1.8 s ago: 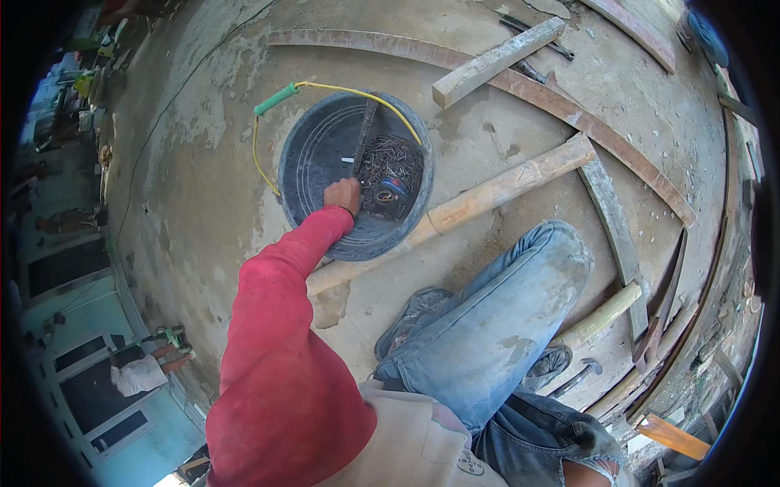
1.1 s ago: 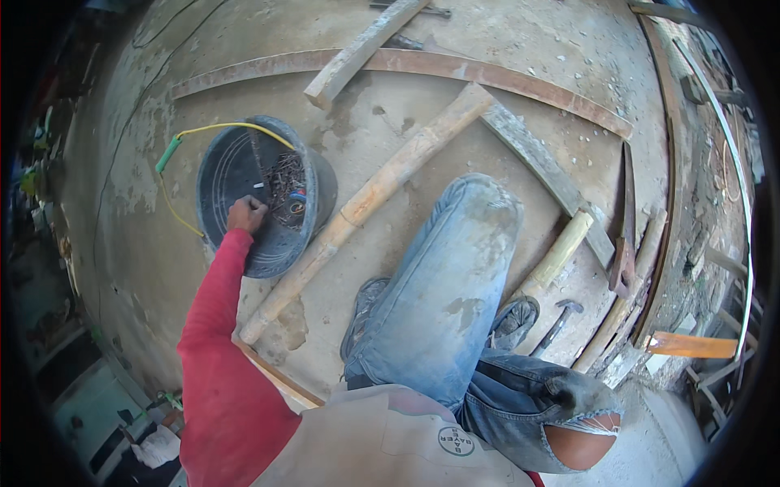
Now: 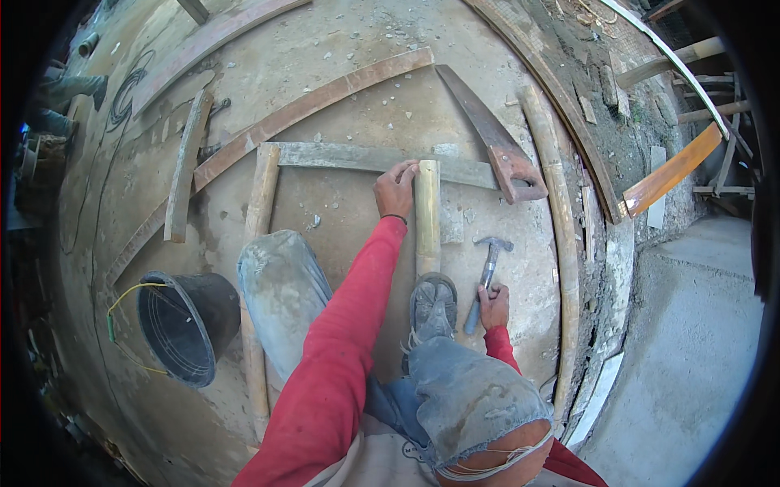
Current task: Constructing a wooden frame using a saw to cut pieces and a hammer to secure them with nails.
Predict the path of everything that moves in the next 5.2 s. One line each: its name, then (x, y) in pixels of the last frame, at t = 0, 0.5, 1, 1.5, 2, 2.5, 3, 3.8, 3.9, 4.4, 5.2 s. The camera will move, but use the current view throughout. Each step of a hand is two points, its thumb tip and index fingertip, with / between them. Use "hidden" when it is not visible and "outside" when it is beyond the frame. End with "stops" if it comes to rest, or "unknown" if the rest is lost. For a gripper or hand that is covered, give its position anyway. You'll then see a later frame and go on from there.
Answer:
claw hammer with blue grip: (487, 273) (495, 260) (443, 188) (443, 186) (443, 194) (449, 182) (444, 189) (492, 213) (460, 197) (456, 174) (472, 177)
left hand: (413, 165)/(411, 162) (415, 166)/(413, 164) (416, 169)/(414, 165) (414, 169)/(414, 166) (419, 175)/(419, 171) (420, 174)/(421, 167) (422, 175)/(421, 171) (444, 200)/(412, 194) (454, 209)/(426, 206) (446, 209)/(420, 205) (448, 209)/(419, 205)
right hand: (483, 288)/(494, 288) (486, 276)/(485, 283) (443, 209)/(459, 209) (446, 210)/(461, 214) (454, 218)/(472, 216) (452, 211)/(473, 206) (453, 216)/(474, 209) (473, 225)/(482, 222) (469, 218)/(475, 221) (462, 201)/(475, 198) (464, 208)/(475, 195)

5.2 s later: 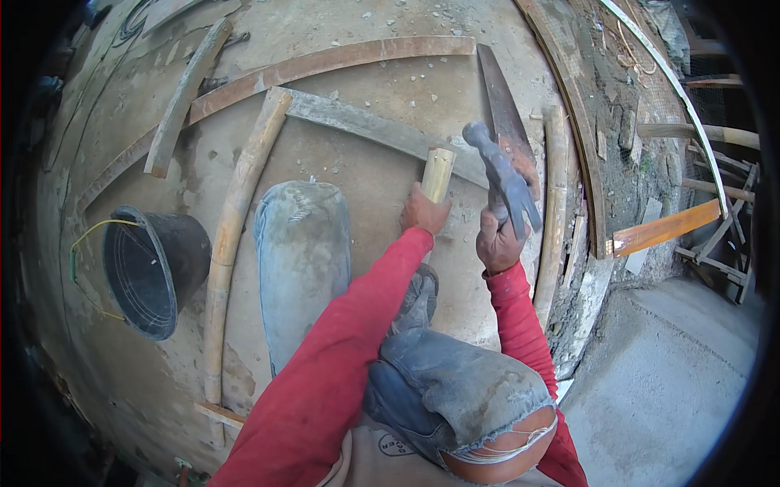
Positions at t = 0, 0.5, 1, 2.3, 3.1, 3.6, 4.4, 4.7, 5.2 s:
claw hammer with blue grip: (502, 185) (463, 181) (482, 176) (487, 269) stops
hand saw with wooden handle: (507, 119) (507, 119) (507, 119) (507, 119) (507, 119) (507, 119) (513, 112) (515, 147) (462, 221)
short flat grey wood block: hidden hidden hidden (455, 193) (454, 193) (441, 143) (399, 196) stops
left hand: (448, 202)/(419, 190) (450, 209)/(424, 196) (450, 206)/(422, 192) (449, 200)/(414, 192) (450, 212)/(419, 208) (447, 230)/(419, 215) (447, 153)/(439, 142) (449, 149)/(437, 139) (450, 145)/(432, 135)
right hand: (475, 209)/(486, 199) (459, 201)/(479, 201) (465, 195)/(482, 192) (482, 278)/(488, 281) (450, 220)/(465, 214) (443, 222)/(455, 202) (487, 163)/(506, 151) (503, 193)/(520, 194) (433, 274)/(439, 282)

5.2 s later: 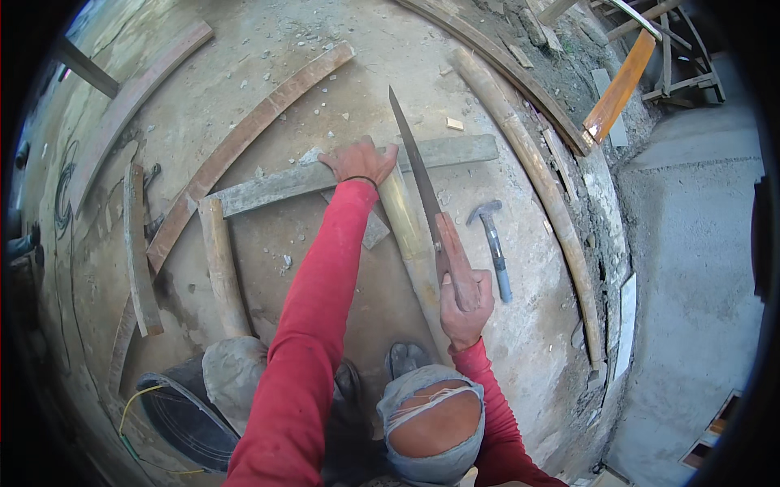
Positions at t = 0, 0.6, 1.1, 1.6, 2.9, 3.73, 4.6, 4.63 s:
hand saw with wooden handle: (436, 217) (430, 202) (438, 225) (448, 250) (411, 143) (418, 153) (439, 248) (451, 267)
frame of bamboo poles and grey plank: (305, 179) (310, 170) (304, 175) (300, 173) (302, 178) (303, 174) (289, 180) (292, 179)
left hand: (389, 145)/(368, 147) (393, 139)/(373, 140) (385, 142)/(367, 153) (382, 139)/(367, 151) (378, 144)/(365, 154) (370, 143)/(361, 154) (362, 143)/(349, 155) (365, 142)/(352, 154)
right hand: (448, 276)/(458, 280) (440, 264)/(458, 234) (446, 282)/(462, 252) (455, 304)/(461, 267) (419, 184)/(436, 158) (433, 222)/(454, 190) (444, 291)/(455, 260) (448, 296)/(458, 263)

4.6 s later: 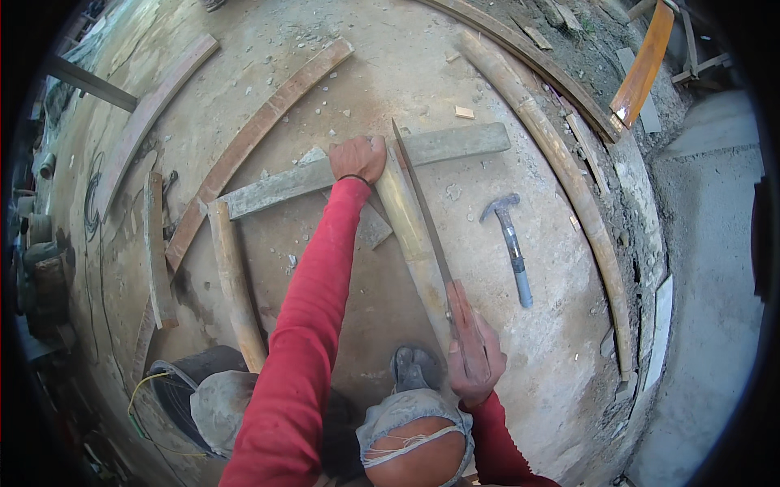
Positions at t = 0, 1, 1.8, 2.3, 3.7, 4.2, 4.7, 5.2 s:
hand saw with wooden handle: (445, 268) (420, 137) (418, 149) (415, 137) (447, 278) (450, 268) (427, 183) (427, 143)
frame of bamboo poles and grey plank: (303, 180) (321, 176) (315, 175) (319, 176) (304, 179) (306, 174) (317, 175) (326, 177)
left hand: (373, 138)/(364, 152) (390, 134)/(382, 145) (391, 135)/(380, 147) (386, 136)/(378, 149) (373, 137)/(361, 149) (381, 132)/(369, 146) (388, 137)/(376, 148) (393, 133)/(383, 144)
right hand: (440, 301)/(450, 264) (432, 209)/(451, 179) (441, 228)/(450, 197) (425, 208)/(443, 180) (452, 319)/(459, 286) (465, 305)/(467, 267) (445, 249)/(452, 217) (430, 205)/(449, 179)

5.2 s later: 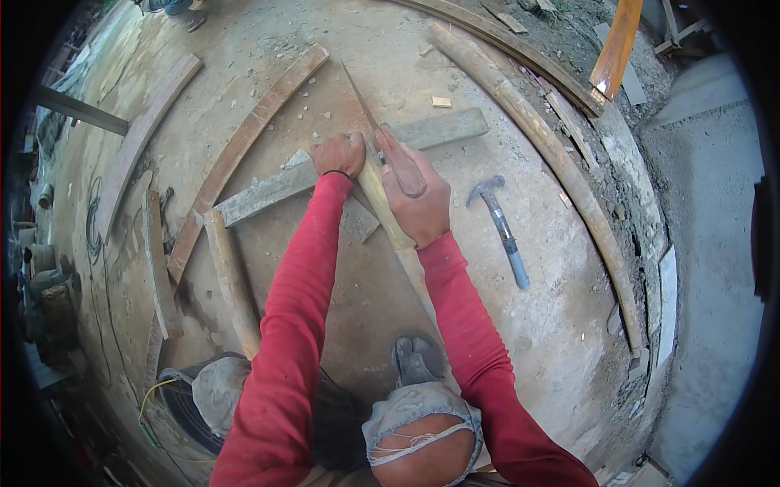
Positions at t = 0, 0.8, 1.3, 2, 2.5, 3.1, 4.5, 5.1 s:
hand saw with wooden handle: (380, 134) (383, 132) (376, 142) (407, 223) (383, 151) (394, 223) (423, 265) (385, 137)
frame of bamboo poles and grey plank: (291, 181) (294, 179) (287, 181) (283, 180) (287, 180) (272, 188) (274, 182) (289, 181)
left hand: (352, 130)/(343, 143) (353, 132)/(345, 145) (348, 133)/(340, 147) (352, 133)/(345, 150) (347, 132)/(341, 149) (335, 135)/(327, 150) (339, 135)/(329, 150) (348, 133)/(336, 145)
right hand: (390, 194)/(407, 167) (393, 203)/(409, 172) (399, 205)/(409, 176) (442, 278)/(435, 243) (411, 215)/(411, 186) (416, 269)/(419, 238) (437, 305)/(435, 273) (395, 200)/(411, 173)

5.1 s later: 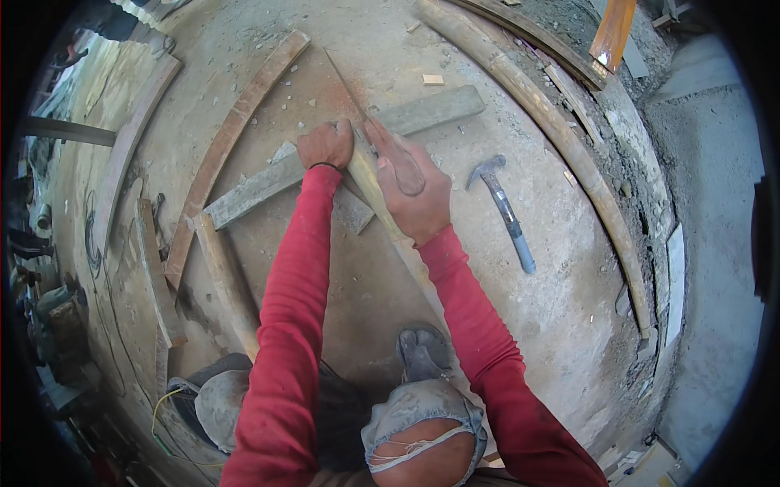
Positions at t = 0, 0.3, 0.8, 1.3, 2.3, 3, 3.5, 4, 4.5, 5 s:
hand saw with wooden handle: (372, 127) (413, 255) (401, 193) (375, 139) (395, 232) (384, 135) (360, 134) (378, 131) hidden hidden
frame of bamboo poles and grey plank: (278, 178) (258, 181) (269, 180) (279, 179) (249, 187) (278, 178) (258, 182) (243, 200) (171, 283) (200, 296)
left hand: (335, 123)/(325, 136) (324, 126)/(315, 140) (329, 123)/(320, 137) (341, 122)/(333, 136) (315, 124)/(307, 137) (334, 126)/(324, 137) (331, 124)/(323, 136) (343, 131)/(335, 136) (382, 114)/(352, 167) (388, 141)/(359, 208)
right hand: (386, 193)/(402, 163) (437, 288)/(438, 253) (421, 250)/(427, 211) (402, 197)/(409, 170) (414, 284)/(422, 243) (388, 200)/(402, 169) (373, 187)/(389, 155) (409, 266)/(448, 186) unknown

